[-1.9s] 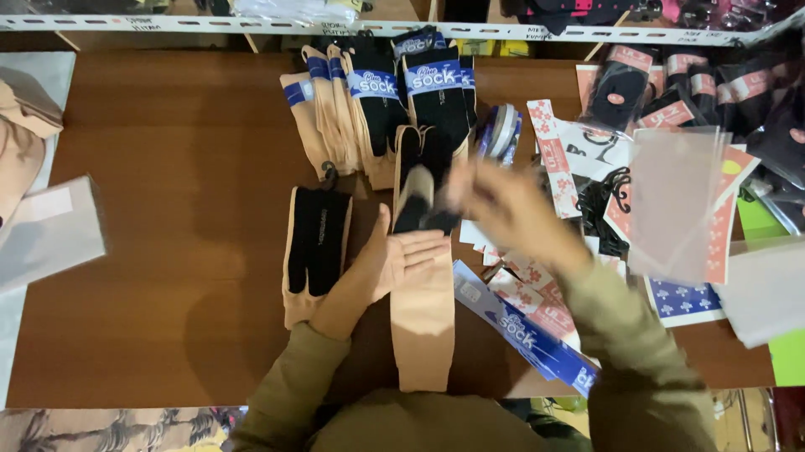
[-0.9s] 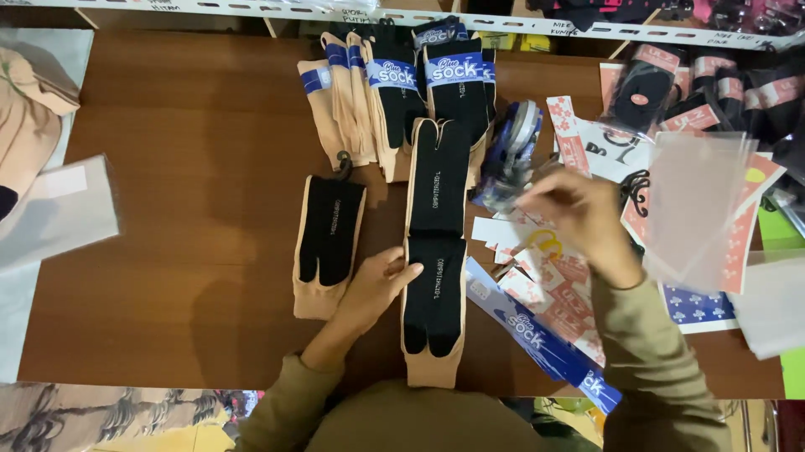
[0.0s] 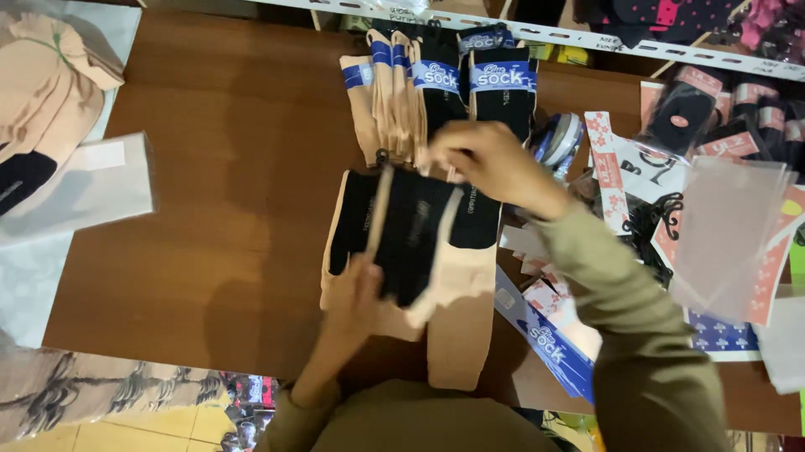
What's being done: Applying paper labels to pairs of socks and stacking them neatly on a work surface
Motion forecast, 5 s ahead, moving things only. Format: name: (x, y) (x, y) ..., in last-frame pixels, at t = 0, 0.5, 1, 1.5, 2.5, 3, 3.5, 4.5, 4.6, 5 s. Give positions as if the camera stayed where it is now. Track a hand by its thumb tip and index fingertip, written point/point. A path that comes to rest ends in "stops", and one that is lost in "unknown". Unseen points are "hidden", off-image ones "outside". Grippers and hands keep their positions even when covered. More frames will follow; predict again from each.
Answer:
beige and black sock pair: (409, 249) (361, 240) (360, 240) (360, 240) (360, 240) (360, 240) (360, 240) hidden hidden hidden
beige and black sock pair: (463, 270) (467, 254) (472, 263) (452, 313) (459, 311) (459, 311) (463, 302) (356, 229) stops
beige and black sock pair: hidden hidden hidden (484, 178) (484, 178) (484, 178) (484, 178) (470, 257) (473, 257) (476, 261)
black plastic sock hook: (419, 166) (381, 161) (381, 161) (381, 161) (381, 161) (381, 161) (381, 161) hidden hidden hidden
black plastic sock hook: hidden hidden hidden hidden (591, 242) (432, 218) (472, 233) (392, 152) stops
left hand: (373, 270)/(378, 275) (353, 249)/(339, 245) (449, 201)/(494, 235) (453, 278)/(473, 262) (475, 286)/(479, 266) (452, 275)/(424, 263) (457, 305)/(437, 298) (463, 263)/(468, 249) (482, 252)/(498, 248) (439, 200)/(489, 237)
right hand: (437, 162)/(420, 173) (465, 131)/(462, 108) (505, 189)/(518, 178) (581, 295)/(569, 297) (619, 255)/(617, 237) (454, 229)/(446, 224) (494, 220)/(473, 229) (492, 154)/(496, 143) (492, 155)/(498, 143) (503, 183)/(516, 177)

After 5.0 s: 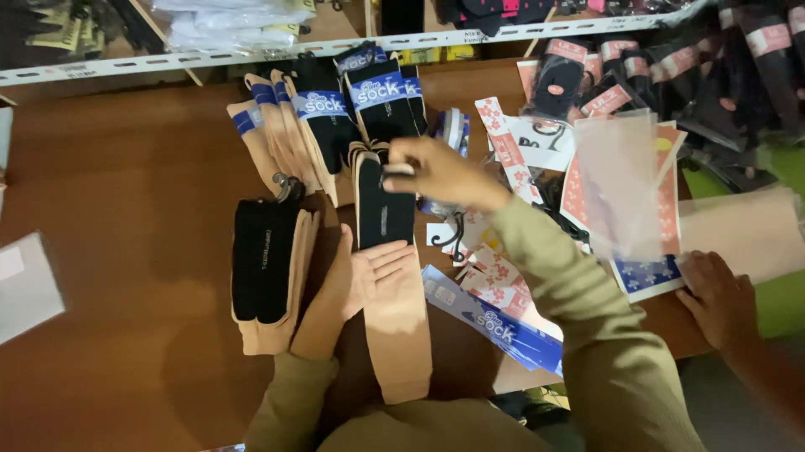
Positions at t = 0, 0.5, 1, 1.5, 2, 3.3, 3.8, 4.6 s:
beige and black sock pair: (392, 270) (397, 320) (399, 321) (406, 317) (385, 306) (261, 274) stops
beige and black sock pair: hidden (370, 193) (370, 193) (370, 193) (370, 193) (383, 267) stops
black plastic sock hook: (449, 236) (449, 236) (431, 221) (335, 258) (373, 237) (276, 191) stops
left hand: (342, 222)/(406, 242) (397, 272)/(399, 263) (392, 287)/(392, 273) (378, 280)/(351, 279) (372, 322)/(370, 320) (441, 387)/(449, 361) (441, 387)/(449, 367) (437, 387)/(454, 375)
right hand: (389, 191)/(399, 183) (440, 368)/(426, 357) (452, 250)/(435, 227) (351, 255)/(345, 263) (379, 224)/(369, 240) (390, 180)/(384, 171) (387, 185)/(375, 168) (394, 172)/(397, 170)

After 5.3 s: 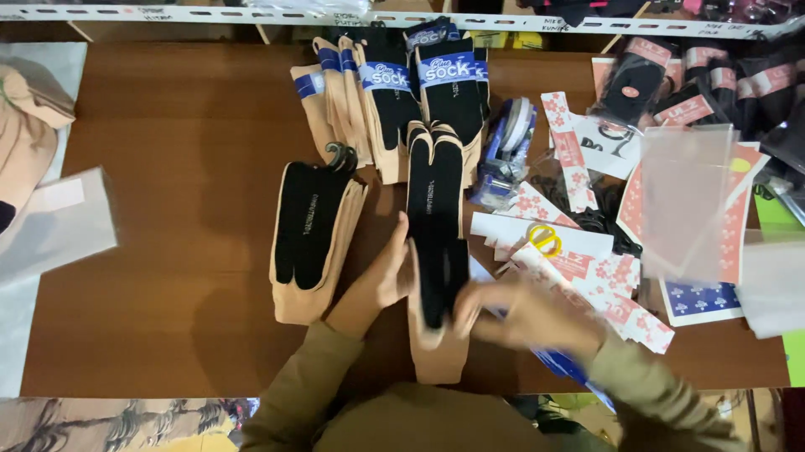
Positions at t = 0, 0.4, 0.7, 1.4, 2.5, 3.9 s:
beige and black sock pair: (438, 295) (434, 311) stops
black plastic sock hook: hidden hidden hidden hidden (593, 204) (427, 243)
pile of black plastic hooks: (597, 207) (601, 206) (603, 205) (603, 211) (580, 219) (580, 219)
stack of clear plastic bags: (684, 202) (684, 202) (684, 202) (701, 213) (694, 218) (694, 218)
left hand: (406, 223)/(431, 241) (444, 265)/(444, 254) (447, 270)/(449, 254) (447, 268)/(450, 255) (445, 267)/(448, 256) (421, 275)/(396, 268)
right hand: (470, 317)/(460, 315) (580, 213)/(571, 209) (593, 184)/(584, 175) (605, 241)/(604, 204) (599, 206)/(592, 199) (432, 239)/(432, 247)

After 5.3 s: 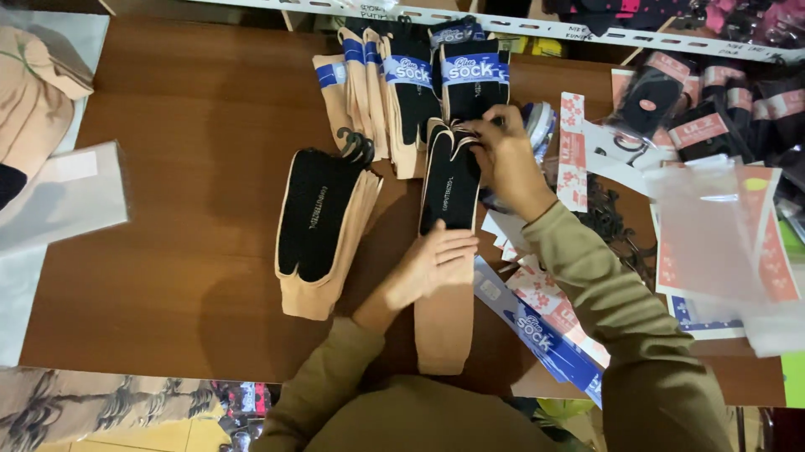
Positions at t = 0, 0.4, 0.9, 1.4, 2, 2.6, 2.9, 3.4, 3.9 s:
beige and black sock pair: (447, 249) (447, 272) (446, 307) (438, 309) (435, 312) (344, 239) (312, 233) stops
beige and black sock pair: hidden hidden (450, 182) (450, 182) (450, 182) (450, 182) (450, 182) (444, 250) (445, 301)
black plastic sock hook: hidden hidden (609, 223) (626, 187) (439, 245) (362, 142) (339, 142) stops
left hand: (445, 219)/(474, 230) (411, 203)/(449, 227) (459, 263)/(465, 254) (449, 267)/(455, 259) (427, 277)/(400, 270) (302, 284)/(309, 278) (272, 264)/(243, 270) (446, 229)/(471, 235) (445, 239)/(455, 250)
right hand: (473, 147)/(468, 129) (487, 224)/(487, 206) (594, 228)/(593, 203) (631, 210)/(622, 194) (447, 239)/(438, 245) (381, 131)/(366, 149) (368, 119)/(360, 111) (470, 145)/(469, 145) (469, 350)/(448, 354)

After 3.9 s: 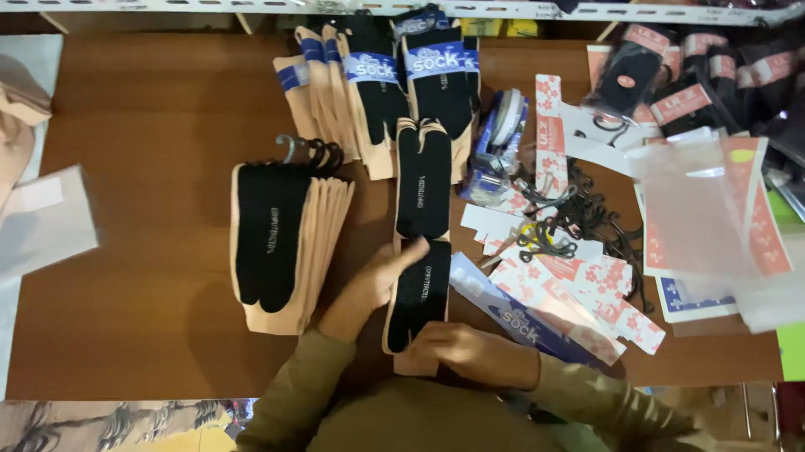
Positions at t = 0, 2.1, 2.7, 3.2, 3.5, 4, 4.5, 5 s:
beige and black sock pair: (419, 301) (304, 264) (263, 248) stops
beige and black sock pair: (423, 183) (423, 183) (423, 243) (420, 267) (419, 300) (419, 299) (422, 300) (425, 297)
black plastic sock hook: hidden (294, 154) (280, 144) stops
black plastic sock hook: hidden hidden hidden (621, 230) (621, 230) (628, 218) (611, 215) (372, 228)
left hand: (418, 236)/(431, 246) (272, 319)/(273, 316) (384, 329)/(382, 312) (387, 205)/(430, 228) (429, 255)/(431, 253) (424, 254)/(431, 251) (419, 264)/(414, 270) (413, 260)/(386, 256)
right hand: (434, 356)/(419, 359) (303, 149)/(300, 157) (427, 146)/(419, 131) (444, 221)/(449, 211) (464, 343)/(447, 345) (633, 220)/(643, 200) (613, 212)/(607, 194) (400, 229)/(392, 233)

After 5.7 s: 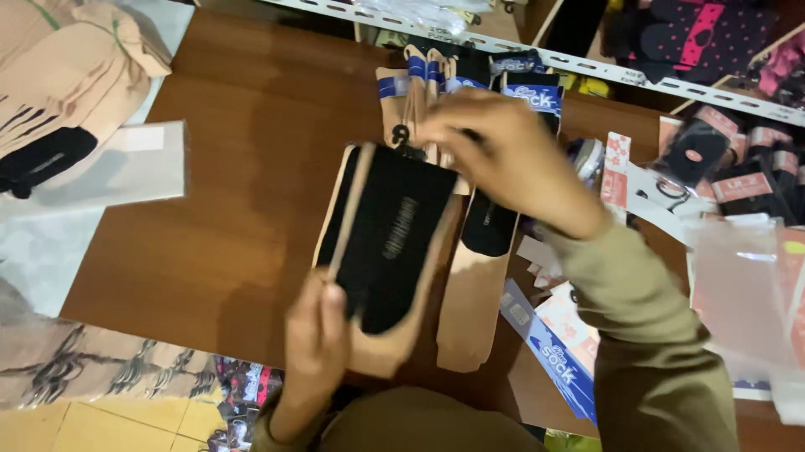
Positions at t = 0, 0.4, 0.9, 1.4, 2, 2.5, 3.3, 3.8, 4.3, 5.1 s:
beige and black sock pair: (394, 251) (357, 232) (357, 232) (357, 232) (357, 232) (357, 232) (357, 232) hidden hidden hidden
beige and black sock pair: (479, 261) (479, 261) (488, 257) (505, 279) (480, 311) (473, 321) (476, 324) (367, 241) (355, 236) (351, 231)
beige and black sock pair: hidden hidden hidden hidden (503, 208) (503, 208) (503, 208) (503, 208) (503, 208) (484, 279)
black plastic sock hook: hidden hidden hidden hidden (623, 246) (661, 252) (491, 269) (383, 145) (407, 146) (407, 146)
left hand: (338, 290)/(346, 280) (315, 261)/(291, 257) (490, 232)/(512, 248) (480, 201)/(503, 239) (500, 272)/(495, 266) (487, 284)/(485, 285) (474, 311)/(447, 285) (311, 281)/(315, 304) (309, 254)/(312, 270) (502, 258)/(474, 210)
right hand: (436, 134)/(421, 147) (485, 126)/(483, 113) (516, 168)/(520, 155) (536, 234)/(539, 227) (634, 240)/(634, 234) (672, 264)/(672, 241) (502, 261)/(493, 265) (403, 130)/(386, 143) (345, 214)/(347, 162) (518, 217)/(523, 200)

